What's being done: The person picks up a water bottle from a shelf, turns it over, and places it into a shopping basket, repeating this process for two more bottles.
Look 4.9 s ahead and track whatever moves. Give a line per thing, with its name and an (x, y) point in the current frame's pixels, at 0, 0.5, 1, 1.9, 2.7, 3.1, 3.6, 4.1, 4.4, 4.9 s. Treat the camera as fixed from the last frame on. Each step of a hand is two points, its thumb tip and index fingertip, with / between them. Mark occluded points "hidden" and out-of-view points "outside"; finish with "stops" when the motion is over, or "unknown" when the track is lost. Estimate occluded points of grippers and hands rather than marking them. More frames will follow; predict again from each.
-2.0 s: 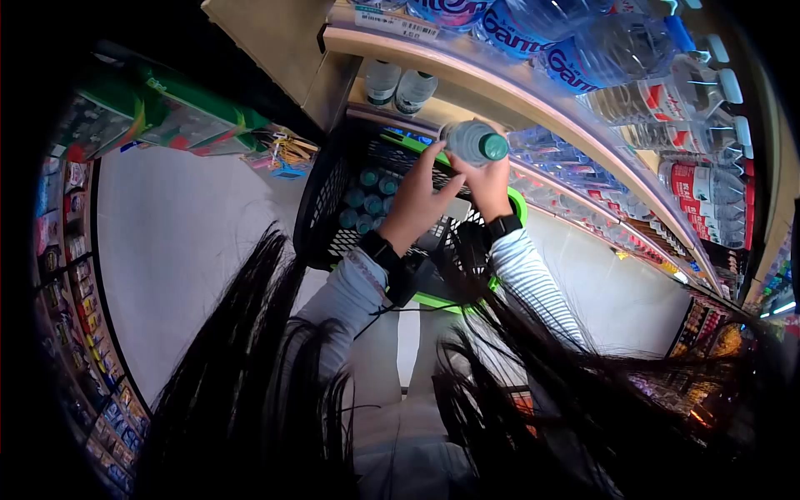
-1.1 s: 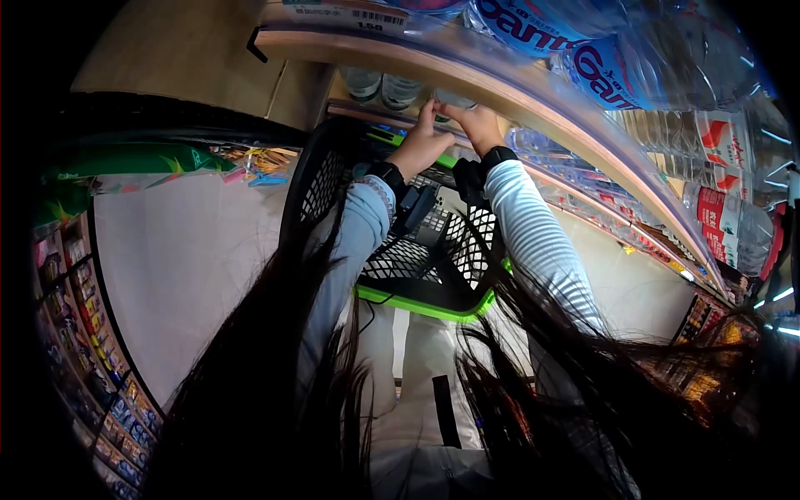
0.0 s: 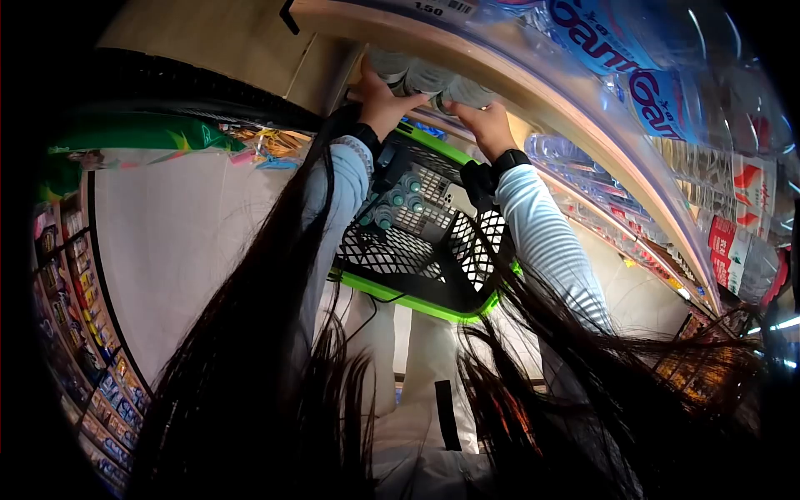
green-capped water bottle: (466, 92) (447, 71) (455, 56) (479, 58) stops
green-capped water bottle: (388, 66) hidden hidden (399, 40) stops
green-capped water bottle: (426, 77) (408, 52) (420, 49) (442, 44) stops
green-capped water bottle: hidden hidden hidden hidden (419, 204) (411, 201) (437, 250) (494, 456) outside outside
left hand: (423, 97)/(372, 53) (433, 63)/(396, 29) (443, 44)/(411, 15) (430, 92)/(407, 69) (408, 210)/(399, 208) (404, 222)/(400, 220) (427, 259)/(417, 227) (485, 415)/(471, 389) (474, 471)/(454, 444) outside
right hand: (449, 104)/(452, 98) (458, 70)/(464, 63) (460, 59)/(467, 52) (483, 102)/(487, 93) (430, 233)/(430, 232) (407, 210)/(423, 197) (439, 260)/(453, 252) (489, 451)/(502, 437) (473, 488)/(499, 471) outside

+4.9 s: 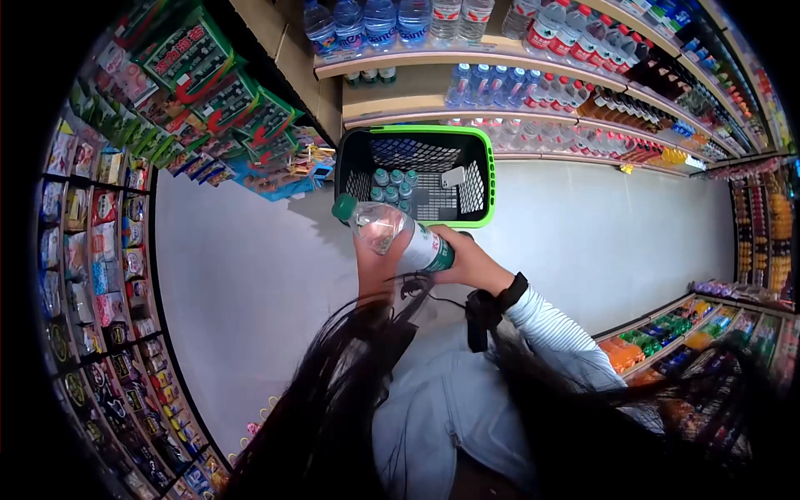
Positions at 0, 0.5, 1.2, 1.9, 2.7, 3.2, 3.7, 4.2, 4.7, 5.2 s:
green-capped water bottle: (398, 236) (429, 287) (403, 291) (388, 328) (400, 325) (408, 315) (418, 338) (409, 329) (428, 238) (408, 126)
left hand: (406, 234)/(388, 215) (370, 262)/(417, 194) (339, 242)/(353, 203) (291, 245)/(331, 242) (344, 271)/(357, 275) (339, 265)/(366, 250) (372, 320)/(396, 302) (433, 347)/(421, 334) (447, 248)/(437, 227) (426, 127)/(423, 110)
right hand: (431, 281)/(424, 234) (461, 326)/(436, 274) (432, 321)/(454, 264) (440, 367)/(436, 300) (441, 358)/(429, 300) (442, 355)/(431, 302) (459, 369)/(428, 314) (415, 347)/(402, 275) (425, 272)/(409, 231) (412, 146)/(415, 121)

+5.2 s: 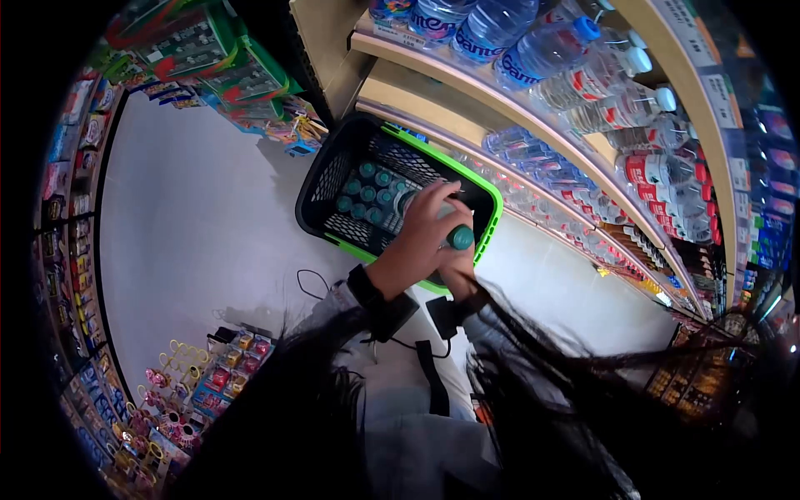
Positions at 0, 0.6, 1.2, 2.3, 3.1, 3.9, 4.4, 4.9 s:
green-capped water bottle: (431, 215) (461, 97) (459, 79) (466, 83) stops
green-capped water bottle: hidden hidden hidden hidden hidden (400, 240) (349, 397) (423, 464)
left hand: (454, 244)/(466, 222) (453, 131)/(442, 117) (459, 79)/(471, 80) (426, 223)/(430, 226) (371, 204)/(376, 203) (385, 271)/(372, 239) (349, 401)/(342, 370) (407, 459)/(413, 434)
right hand: (421, 233)/(444, 200) (462, 93)/(470, 91) (460, 76)/(472, 66) (450, 155)/(452, 145) (392, 188)/(406, 183) (400, 259)/(417, 231) (356, 423)/(360, 399) (399, 492)/(434, 473)

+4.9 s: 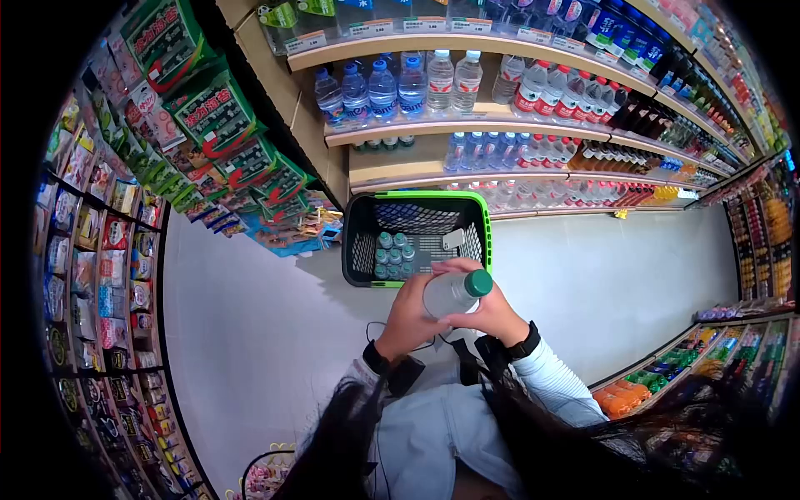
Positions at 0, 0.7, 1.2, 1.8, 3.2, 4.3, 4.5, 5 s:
green-capped water bottle: (452, 294) (582, 286) (575, 265) (616, 288) (451, 276) (359, 156) stops
left hand: (452, 318)/(437, 279) (550, 331)/(541, 286) (534, 291)/(537, 258) (584, 314)/(581, 268) (435, 311)/(423, 275) (371, 171)/(358, 159) (371, 167)/(360, 158) (367, 165)/(358, 158)
right hand: (442, 319)/(446, 270) (603, 300)/(592, 256) (603, 246)/(589, 236) (640, 289)/(629, 270) (463, 273)/(451, 249) (357, 159)/(363, 154) stops

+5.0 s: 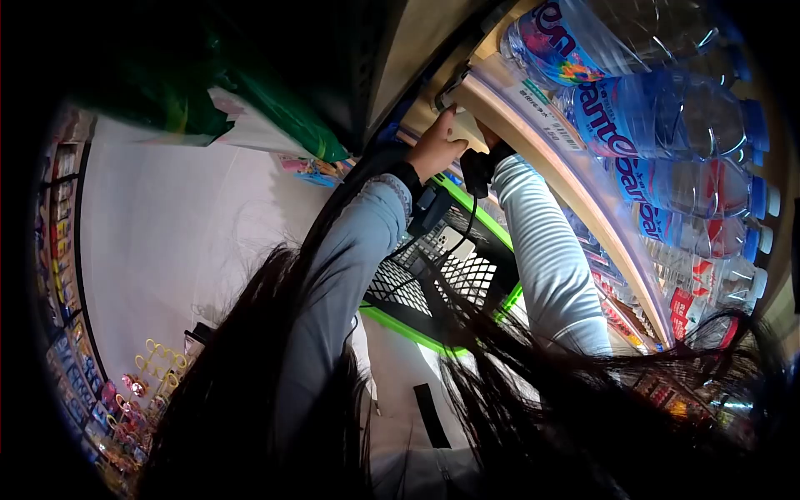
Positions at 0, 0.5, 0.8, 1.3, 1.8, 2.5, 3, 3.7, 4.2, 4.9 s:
green-capped water bottle: hidden hidden (400, 230) (402, 228) (421, 273) outside hidden outside outside outside
left hand: (463, 144)/(458, 113) (406, 267)/(404, 258) (380, 249)/(379, 243) (368, 247)/(368, 241) (378, 298)/(374, 271) outside unknown
right hand: (459, 110)/(468, 96) (424, 229)/(430, 223) (405, 246)/(418, 238) (397, 232)/(407, 228) (435, 299)/(442, 279) outside outside outside outside outside

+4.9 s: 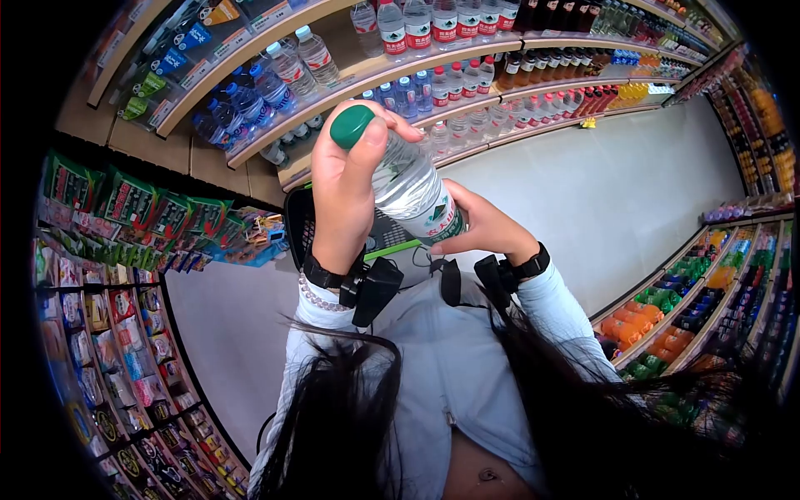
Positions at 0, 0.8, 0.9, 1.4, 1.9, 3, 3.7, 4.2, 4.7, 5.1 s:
green-capped water bottle: (406, 185) (425, 166) (421, 160) (422, 140) (427, 148) (382, 217) (309, 212) (292, 177) (287, 146) (286, 145)
left hand: (379, 123)/(389, 119) (413, 103)/(413, 103) (403, 96)/(405, 100) (384, 96)/(388, 94) (361, 114)/(389, 105) (329, 204)/(344, 204) (300, 202)/(294, 200) (288, 180)/(273, 171) (293, 170)/(287, 170) (310, 191)/(312, 191)
right hand: (434, 253)/(420, 191) (444, 237)/(430, 177) (443, 233)/(430, 176) (467, 181)/(473, 135) (473, 194)/(481, 138) (429, 234)/(404, 195) (324, 225)/(324, 206) (303, 186)/(301, 172) (285, 157)/(287, 144) (284, 157)/(285, 142)

